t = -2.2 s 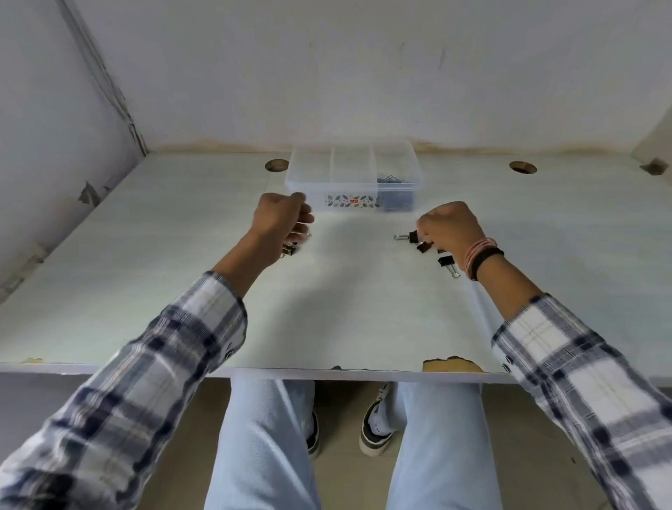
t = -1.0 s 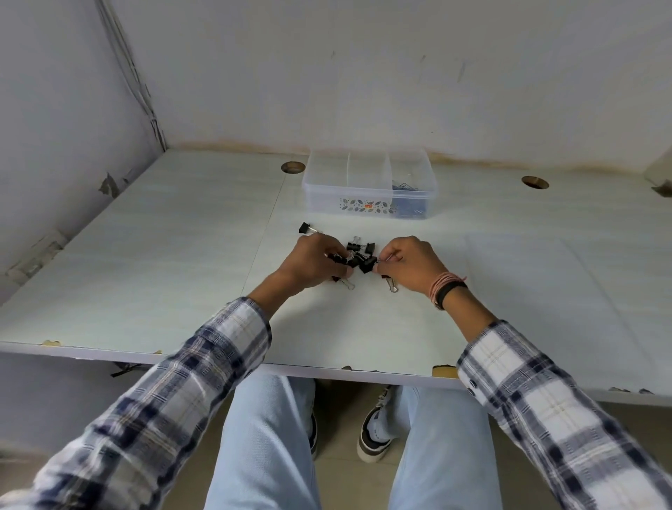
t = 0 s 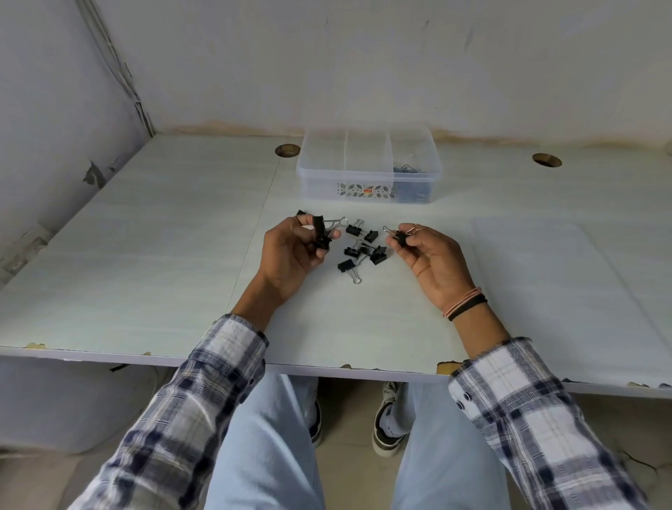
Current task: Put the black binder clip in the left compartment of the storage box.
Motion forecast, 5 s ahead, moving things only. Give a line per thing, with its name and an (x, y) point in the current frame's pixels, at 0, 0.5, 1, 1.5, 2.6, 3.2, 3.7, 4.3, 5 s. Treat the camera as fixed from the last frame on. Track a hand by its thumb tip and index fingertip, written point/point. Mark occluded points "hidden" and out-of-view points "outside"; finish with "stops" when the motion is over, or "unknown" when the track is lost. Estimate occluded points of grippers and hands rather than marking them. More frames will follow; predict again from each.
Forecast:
bunch of black binder clips: (321, 232) (330, 241) (350, 206) (360, 149) hidden hidden hidden hidden hidden
bunch of black binder clips: (400, 238) (393, 237) (409, 215) (376, 152) hidden hidden hidden hidden hidden
black binder clip: (301, 213) (301, 213) (301, 213) (301, 213) (312, 228) (335, 216) (355, 223) (345, 203) hidden
black binder clip: (378, 257) (378, 257) (378, 257) (378, 257) (382, 254) (402, 237) (411, 235) (403, 208) hidden
left hand: (308, 236)/(313, 227) (324, 234)/(329, 233) (346, 200)/(344, 198) (359, 136)/(358, 137) (318, 238)/(312, 223) (337, 225)/(333, 219) (352, 230)/(344, 231) (351, 195)/(344, 203) (344, 201)/(354, 196)
right hand: (406, 242)/(398, 233) (397, 246)/(388, 236) (415, 192)/(400, 197) (392, 114)/(386, 119) (384, 251)/(390, 248) (396, 243)/(397, 240) (406, 242)/(408, 235) (400, 202)/(400, 205) (401, 195)/(392, 191)

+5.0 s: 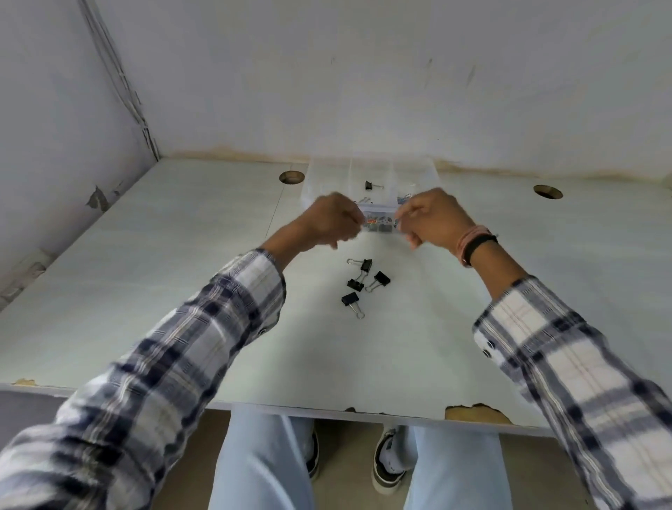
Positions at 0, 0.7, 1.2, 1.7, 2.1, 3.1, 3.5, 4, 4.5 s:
black binder clip: (365, 265) (343, 281) (327, 297) (326, 301) (327, 305) (342, 303) (343, 298) hidden hidden
black binder clip: (381, 279) (392, 269) (391, 270) (389, 272) (388, 273) (393, 275) (393, 275) (397, 218) hidden
black binder clip: (355, 285) (355, 285) (356, 288) (378, 282) hidden hidden hidden hidden hidden
black binder clip: (351, 300) (351, 300) (351, 300) (335, 290) (336, 292) (336, 286) (333, 289) (350, 223) hidden
left hand: (348, 233)/(359, 227) (344, 264)/(342, 256) (340, 273)/(318, 272) (331, 283)/(327, 278) (320, 313)/(347, 276) (340, 297)/(344, 276) (337, 300)/(342, 286) (348, 233)/(345, 227) (347, 176)/(345, 182)
right hand: (406, 229)/(397, 224) (393, 276)/(401, 274) (356, 280)/(383, 291) (369, 271)/(395, 285) (388, 279)/(391, 280) (393, 278)/(392, 270) (392, 278)/(391, 271) (395, 224)/(395, 224) (417, 181)/(411, 191)

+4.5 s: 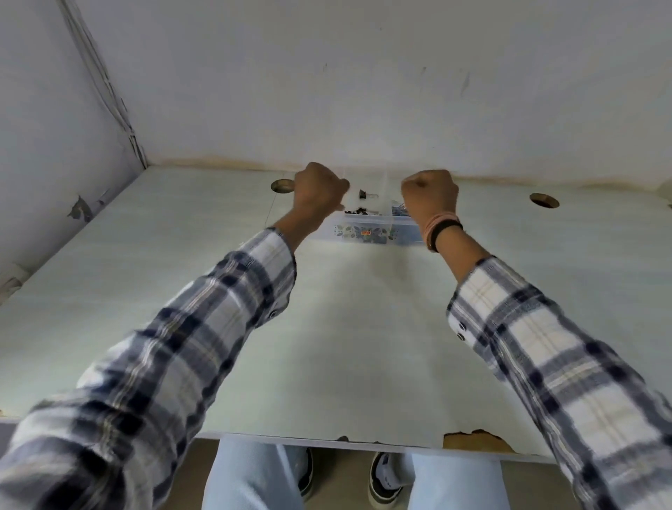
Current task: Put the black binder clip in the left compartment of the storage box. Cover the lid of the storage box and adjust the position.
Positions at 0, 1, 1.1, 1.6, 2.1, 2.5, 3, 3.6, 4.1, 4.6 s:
clear plastic storage box: (369, 208) (365, 299) (366, 310) (367, 301) stops
translucent plastic lid: (570, 344) (570, 344) (570, 344) (570, 344) (576, 348) (506, 251) (335, 236) (362, 261) (375, 232) (374, 254)
left hand: (339, 187)/(338, 193) (280, 311)/(261, 285) (278, 323)/(261, 294) (282, 309)/(266, 283) (289, 291)/(281, 271) (308, 272)/(308, 258) (255, 244)/(272, 234) (253, 215)/(266, 220) (279, 237)/(289, 236) (250, 240)/(262, 255)
right hand: (412, 192)/(406, 203) (448, 325)/(471, 302) (452, 336)/(473, 314) (447, 323)/(463, 304) (495, 338)/(505, 345) (509, 281)/(500, 291) (404, 282)/(413, 266) (485, 257)/(487, 247) (440, 277)/(442, 238) (472, 250)/(469, 235)

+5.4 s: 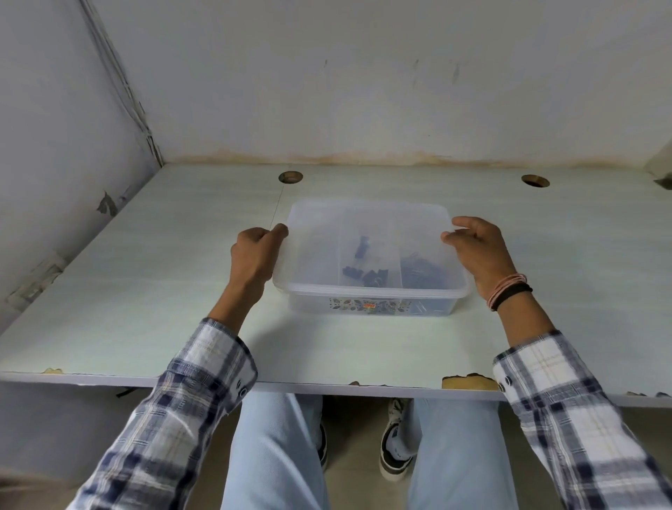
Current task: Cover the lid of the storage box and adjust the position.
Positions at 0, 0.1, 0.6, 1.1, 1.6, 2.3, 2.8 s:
left hand: (284, 232)/(276, 246) (287, 225)/(288, 238) (295, 201)/(291, 215) (297, 193)/(292, 215) (278, 231)/(279, 257) (348, 213)/(334, 213) (342, 218)/(333, 212)
right hand: (444, 234)/(451, 220) (443, 229)/(451, 217) (431, 206)/(432, 217) (431, 199)/(441, 224) (454, 237)/(459, 252) (397, 215)/(407, 200) (398, 222)/(406, 206)

